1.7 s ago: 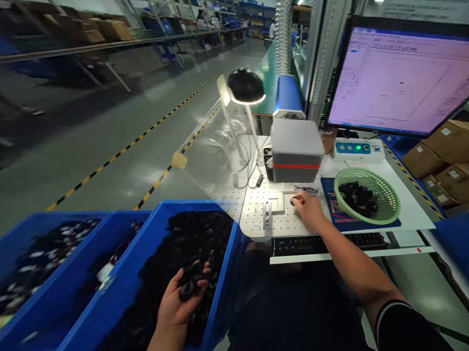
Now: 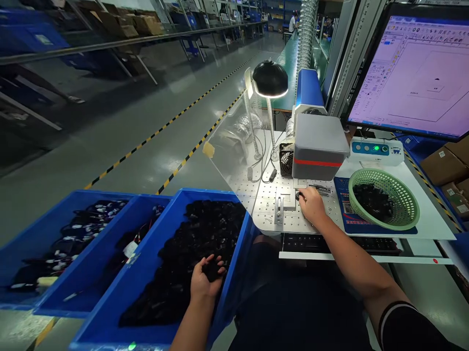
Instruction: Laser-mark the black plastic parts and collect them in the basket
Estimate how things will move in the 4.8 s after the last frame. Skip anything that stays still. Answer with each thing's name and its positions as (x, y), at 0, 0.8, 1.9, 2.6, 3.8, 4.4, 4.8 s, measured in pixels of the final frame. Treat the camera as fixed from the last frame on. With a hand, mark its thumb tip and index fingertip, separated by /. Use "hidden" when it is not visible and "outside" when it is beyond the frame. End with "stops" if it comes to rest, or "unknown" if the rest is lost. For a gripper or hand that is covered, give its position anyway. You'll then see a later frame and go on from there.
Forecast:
left hand: (208, 259)/(212, 258) (213, 257)/(218, 256) (213, 257)/(217, 257) (212, 256)/(217, 256) (211, 256)/(217, 257) (214, 251)/(216, 258) unknown
right hand: (302, 197)/(297, 192) (298, 197)/(299, 192) (300, 197)/(300, 194) (300, 196)/(300, 193) (316, 249)/(313, 241) (316, 207)/(315, 204) (315, 207)/(314, 205)

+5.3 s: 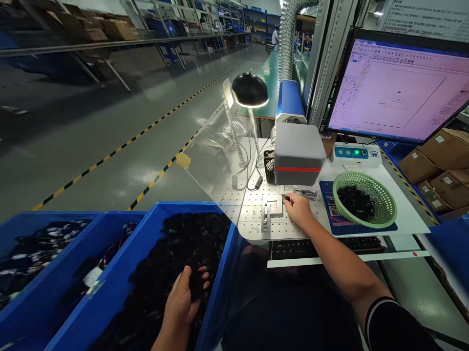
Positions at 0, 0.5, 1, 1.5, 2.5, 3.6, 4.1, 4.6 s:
small black plastic part: hidden hidden hidden (264, 289) (289, 201) stops
handful of black plastic parts: (196, 284) (230, 281) (262, 293) hidden hidden hidden hidden hidden
left hand: (192, 265)/(198, 269) (214, 269)/(236, 274) (250, 285)/(277, 291) (253, 279)/(280, 289) unknown

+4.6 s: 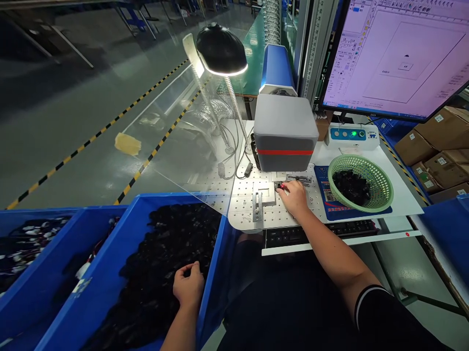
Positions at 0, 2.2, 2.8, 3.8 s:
left hand: (198, 264)/(194, 268) (199, 259)/(194, 268) (186, 261)/(188, 268) (253, 259)/(253, 263)
right hand: (278, 189)/(280, 186) (294, 203)/(292, 201) (280, 189)/(277, 183) (249, 277)/(247, 272)

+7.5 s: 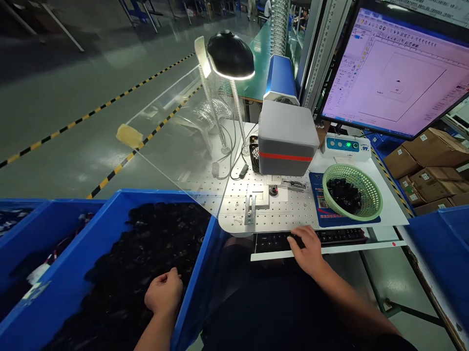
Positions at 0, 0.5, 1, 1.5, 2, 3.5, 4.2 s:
small black plastic part: hidden hidden hidden hidden hidden (243, 265) (279, 199)
left hand: (174, 270)/(174, 277) (176, 270)/(174, 277) (172, 275)/(163, 276) (183, 270)/(170, 271) (174, 262)/(170, 271) (247, 268)/(236, 261) (162, 258)/(157, 258)
right hand: (292, 238)/(288, 232) (288, 258)/(283, 249) (296, 213)/(293, 210) (294, 206)/(292, 205) (290, 204)/(288, 201) (237, 276)/(236, 268) (276, 202)/(276, 200)

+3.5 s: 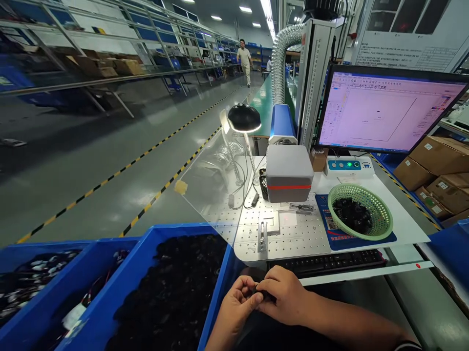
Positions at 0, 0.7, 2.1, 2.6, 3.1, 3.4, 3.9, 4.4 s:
small black plastic part: (259, 292) (289, 223) (284, 215) stops
left hand: (263, 295)/(252, 290) (187, 289)/(182, 290) (196, 297)/(161, 313) (196, 297)/(161, 313) (198, 298)/(162, 312) (199, 298)/(162, 312) (205, 295)/(181, 298) (216, 297)/(187, 288)
right hand: (254, 305)/(253, 296) (286, 226)/(286, 224) (284, 218)/(285, 217) (285, 220)/(287, 216) (304, 269)/(300, 265) (304, 278)/(299, 274) (308, 256)/(304, 253) (307, 231)/(305, 232)

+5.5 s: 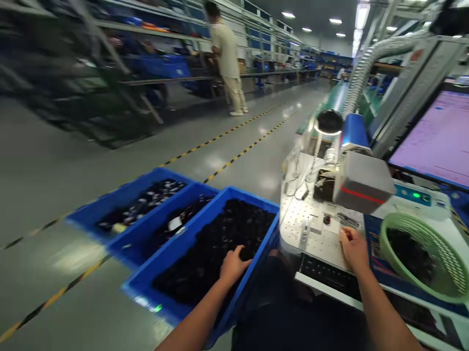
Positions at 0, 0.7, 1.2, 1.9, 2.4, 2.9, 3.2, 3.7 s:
handful of black plastic parts: hidden (217, 262) (208, 270) (261, 284) (289, 290) (239, 260) (234, 273) (239, 263)
left hand: (251, 258)/(243, 248) (217, 248)/(219, 249) (203, 258)/(211, 261) (266, 272)/(277, 272) (304, 295)/(305, 283) (242, 249)/(245, 249) (240, 260)/(237, 263) (247, 257)/(244, 260)
right hand: (341, 230)/(341, 229) (327, 218)/(329, 217) unknown

